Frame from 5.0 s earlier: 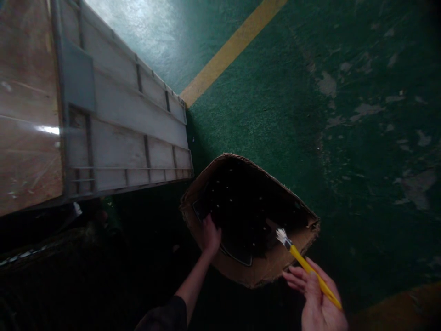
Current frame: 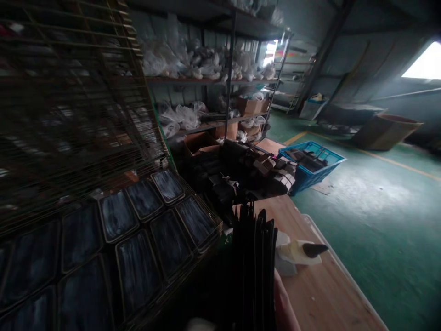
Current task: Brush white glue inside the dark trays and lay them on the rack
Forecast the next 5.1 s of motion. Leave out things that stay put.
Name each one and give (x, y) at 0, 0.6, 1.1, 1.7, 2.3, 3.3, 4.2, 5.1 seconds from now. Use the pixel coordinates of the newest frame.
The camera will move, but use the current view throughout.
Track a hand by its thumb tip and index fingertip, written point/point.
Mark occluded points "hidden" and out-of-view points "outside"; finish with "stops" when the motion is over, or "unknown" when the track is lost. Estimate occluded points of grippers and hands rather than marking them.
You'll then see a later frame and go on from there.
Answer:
yellow-handled brush: hidden hidden hidden (299, 232) (286, 236) (273, 233) (290, 253) (285, 261)
stack of dark trays: hidden (248, 234) (258, 224) (271, 186) (261, 221) (255, 223) stops

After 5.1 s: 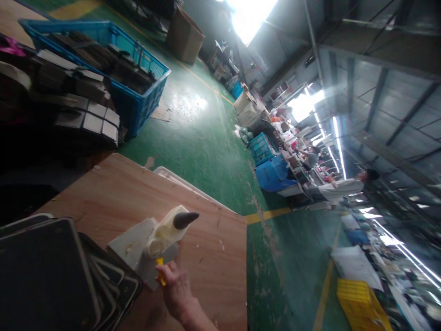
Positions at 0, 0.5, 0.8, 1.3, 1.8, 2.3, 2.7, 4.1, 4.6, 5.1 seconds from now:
yellow-handled brush: (161, 269) (167, 270) (167, 263) (171, 258) (174, 262) (76, 276) (40, 257) outside outside outside
dark tray with pale rim: (48, 288) (50, 288) (45, 289) (46, 288) (42, 301) (40, 305) (39, 306) (30, 311) (22, 313) (28, 308)
right hand: (158, 280)/(156, 269) (163, 274)/(159, 267) (165, 268)/(165, 262) (172, 257)/(175, 255) (175, 262)/(180, 259) (83, 282)/(76, 272) (43, 264)/(31, 261) (1, 286)/outside outside outside

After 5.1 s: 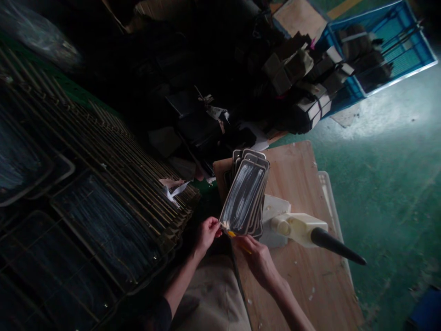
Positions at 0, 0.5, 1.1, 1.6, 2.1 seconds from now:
yellow-handled brush: (235, 237) (269, 180) (261, 178) (242, 244) (261, 202)
right hand: (240, 245)/(232, 240) (270, 186)/(266, 180) (262, 186)/(258, 180) (246, 254)/(238, 248) (263, 210)/(257, 203)

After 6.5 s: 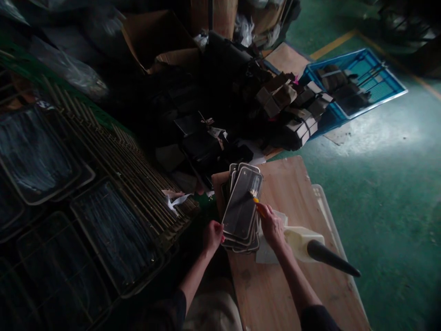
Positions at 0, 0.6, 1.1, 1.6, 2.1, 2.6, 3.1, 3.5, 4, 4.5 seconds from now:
yellow-handled brush: (258, 204) (253, 217) (258, 187) (251, 215) (243, 203) (247, 203) (239, 245) (250, 222) (265, 203) (273, 206)
right hand: (260, 211)/(255, 205) (256, 220)/(250, 217) (260, 193)/(256, 189) (255, 220)/(249, 217) (246, 210)/(240, 206) (248, 209)/(244, 205) (243, 251)/(237, 247) (253, 232)/(248, 226) (266, 207)/(262, 202) (274, 213)/(273, 207)

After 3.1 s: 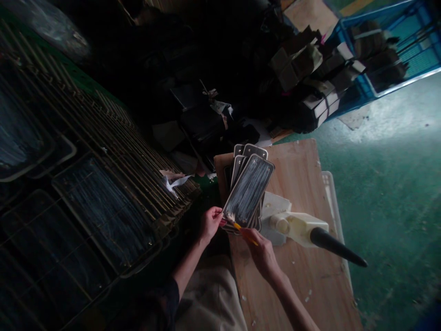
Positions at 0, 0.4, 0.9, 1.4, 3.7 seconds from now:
yellow-handled brush: (242, 231) (255, 208) (273, 189) (282, 193) (299, 262)
dark tray with pale rim: (249, 191) (249, 191) (248, 191) (249, 193) (7, 289)
left hand: (226, 212)/(223, 212) (227, 211)/(224, 211) (227, 212)/(225, 210) (230, 213)/(228, 210) (146, 323)/(152, 315)
right hand: (246, 237)/(240, 232) (258, 219)/(253, 212) (274, 194)/(270, 188) (284, 201)/(282, 194) (298, 267)/(296, 254)

